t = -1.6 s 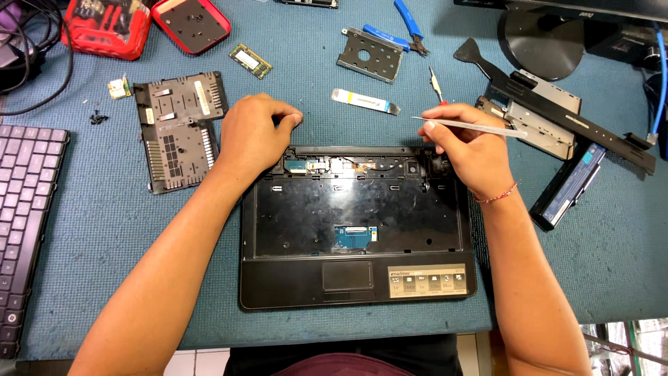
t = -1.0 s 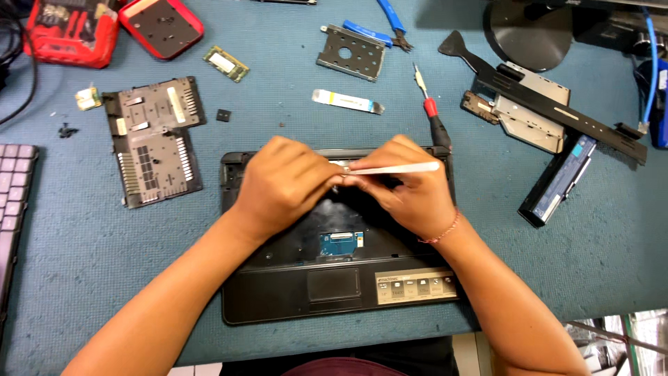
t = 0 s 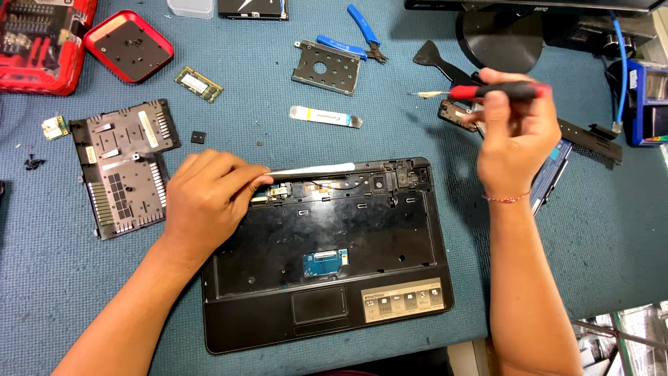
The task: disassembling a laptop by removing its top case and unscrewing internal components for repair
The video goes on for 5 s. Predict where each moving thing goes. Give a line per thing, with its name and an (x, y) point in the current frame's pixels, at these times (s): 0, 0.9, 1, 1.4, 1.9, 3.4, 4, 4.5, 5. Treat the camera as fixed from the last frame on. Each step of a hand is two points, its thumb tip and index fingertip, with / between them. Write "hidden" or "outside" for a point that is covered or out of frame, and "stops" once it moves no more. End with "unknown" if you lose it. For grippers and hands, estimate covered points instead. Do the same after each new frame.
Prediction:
silver metal tweezers: (306, 170) (331, 236) (331, 235) (335, 239) stops
red and black screwdriver: (480, 93) (415, 143) (414, 143) (408, 144) (424, 134) (403, 133) (417, 132) (418, 132) (421, 137)
left hand: (267, 172)/(266, 173) (301, 221)/(290, 224) (302, 223)/(292, 226) (311, 233)/(300, 223) (417, 131)/(442, 97) (429, 145)/(454, 127) (445, 146)/(402, 114) (447, 123)/(445, 79) (411, 123)/(432, 123)
right hand: (496, 90)/(495, 81) (418, 149)/(429, 123) (413, 149)/(426, 125) (384, 143)/(422, 138) (397, 138)/(399, 121) (396, 142)/(380, 134) (394, 188)/(400, 137) (393, 145)/(380, 127) (409, 139)/(388, 128)

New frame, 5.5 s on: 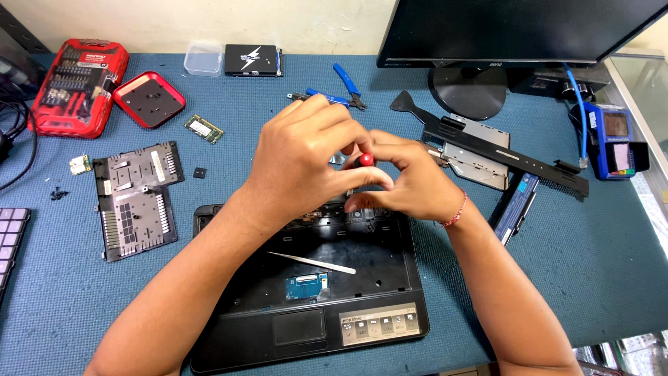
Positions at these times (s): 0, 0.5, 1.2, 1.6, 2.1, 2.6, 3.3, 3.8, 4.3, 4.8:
red and black screwdriver: (361, 167) (361, 159) (366, 172) (363, 166) (360, 162) (359, 172) (399, 135) (427, 103) (424, 107) (415, 112)
tiny black screw: hidden hidden hidden hidden hidden hidden (351, 180) (352, 142) (343, 137) hidden
left hand: (398, 180)/(357, 152) (371, 165)/(387, 142) (407, 192)/(357, 161) (371, 161)/(391, 142) (373, 153)/(373, 147) (400, 190)/(352, 159) (336, 145)/(344, 132) (349, 159)/(346, 142) (354, 149)/(352, 129) (355, 128)/(354, 128)
right hand: (344, 208)/(350, 179) (363, 175)/(355, 146) (347, 193)/(367, 175) (361, 183)/(353, 164) (361, 178)/(349, 164) (349, 194)/(350, 177) (395, 147)/(395, 123) (434, 107)/(440, 78) (432, 106)/(441, 91) (421, 113)/(435, 106)

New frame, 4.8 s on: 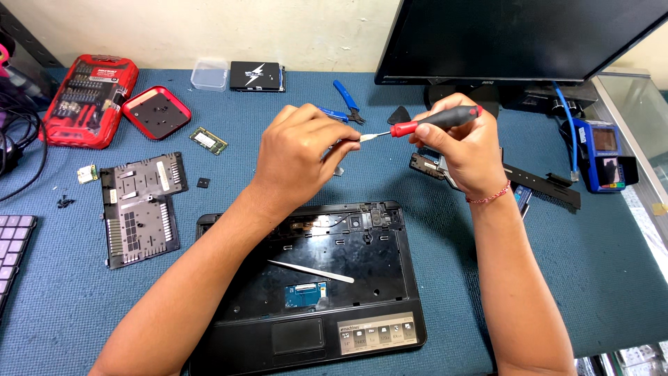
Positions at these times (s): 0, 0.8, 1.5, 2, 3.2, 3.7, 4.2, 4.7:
red and black screwdriver: (412, 126) (395, 132) (382, 141) stops
left hand: (355, 141)/(354, 140) (348, 127)/(337, 132) (306, 138)/(298, 145) (312, 157)/(313, 154) (314, 153)/(317, 153) (310, 171)/(314, 166) stops
right hand: (418, 127)/(430, 121) (399, 133)/(410, 125) (392, 141)/(393, 139) stops

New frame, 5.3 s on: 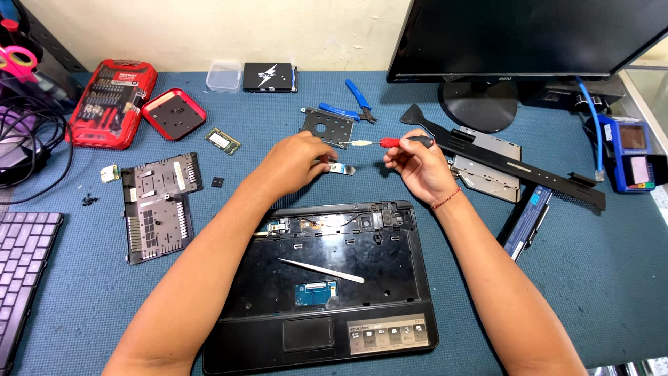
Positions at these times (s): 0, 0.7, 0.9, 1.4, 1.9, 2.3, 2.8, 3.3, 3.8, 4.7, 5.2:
red and black screwdriver: (389, 143) (390, 143) (389, 143) (390, 142) (388, 142) (389, 141) (379, 152) (359, 149) (360, 147) (387, 139) (376, 154)
left hand: (327, 168)/(329, 162) (323, 170)/(317, 166) (322, 169)/(316, 167) (317, 171)/(314, 167) (328, 160)/(325, 159) (320, 151)/(319, 152) (379, 151)/(384, 151) (377, 168)/(372, 155) (445, 151)/(444, 161) (385, 144)/(386, 144) (273, 160)/(262, 163)
right hand: (403, 140)/(403, 140) (403, 141)/(403, 140) (403, 141)/(403, 140) (403, 141)/(403, 141) (401, 140)/(402, 140) (400, 141)/(401, 136) (376, 161)/(378, 147) (388, 157)/(387, 152) (372, 157)/(373, 145) (386, 143)/(388, 136) (395, 142)/(382, 145)

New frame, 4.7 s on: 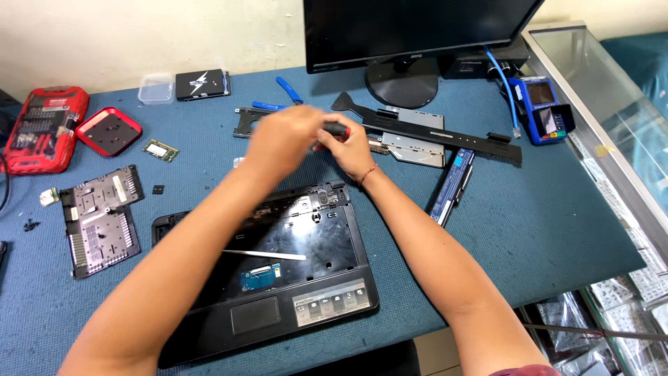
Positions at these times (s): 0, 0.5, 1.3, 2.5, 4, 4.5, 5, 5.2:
red and black screwdriver: (316, 125) (308, 141) (293, 154) (293, 155) (297, 152) (293, 147) stops
left hand: (313, 130)/(312, 130) (208, 161)/(197, 165) (213, 180)/(201, 177) (214, 182)/(199, 184) (120, 196)/(114, 198) (222, 160)/(215, 162) (235, 167)/(230, 162) (234, 169)/(232, 164)
right hand: (315, 130)/(317, 123) (323, 127)/(313, 132) (305, 149)/(302, 144) (304, 150)/(302, 144) (307, 160)/(305, 146) (307, 144)/(303, 140) (304, 156)/(301, 134) (302, 156)/(298, 138)

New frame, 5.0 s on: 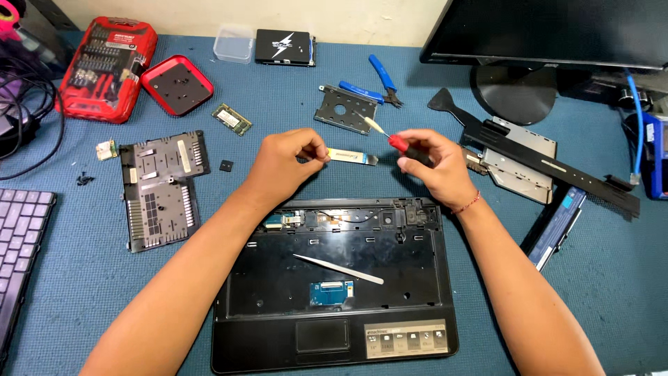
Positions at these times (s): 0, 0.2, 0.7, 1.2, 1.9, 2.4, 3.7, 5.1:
red and black screwdriver: (399, 143) (394, 145) (395, 144) (398, 143) (401, 137) (408, 130) (394, 153) (389, 156)
left hand: (323, 160)/(323, 155) (322, 162)/(323, 158) (317, 161)/(322, 151) (298, 143)/(301, 136) (278, 78)/(281, 67) (271, 70)/(283, 71) (349, 141)/(353, 131) (354, 156)/(359, 154)
right hand: (399, 162)/(402, 135) (398, 161)/(397, 138) (400, 162)/(399, 138) (402, 161)/(402, 136) (406, 156)/(403, 133) (412, 150)/(408, 128) (403, 168)/(395, 145) (404, 165)/(393, 150)

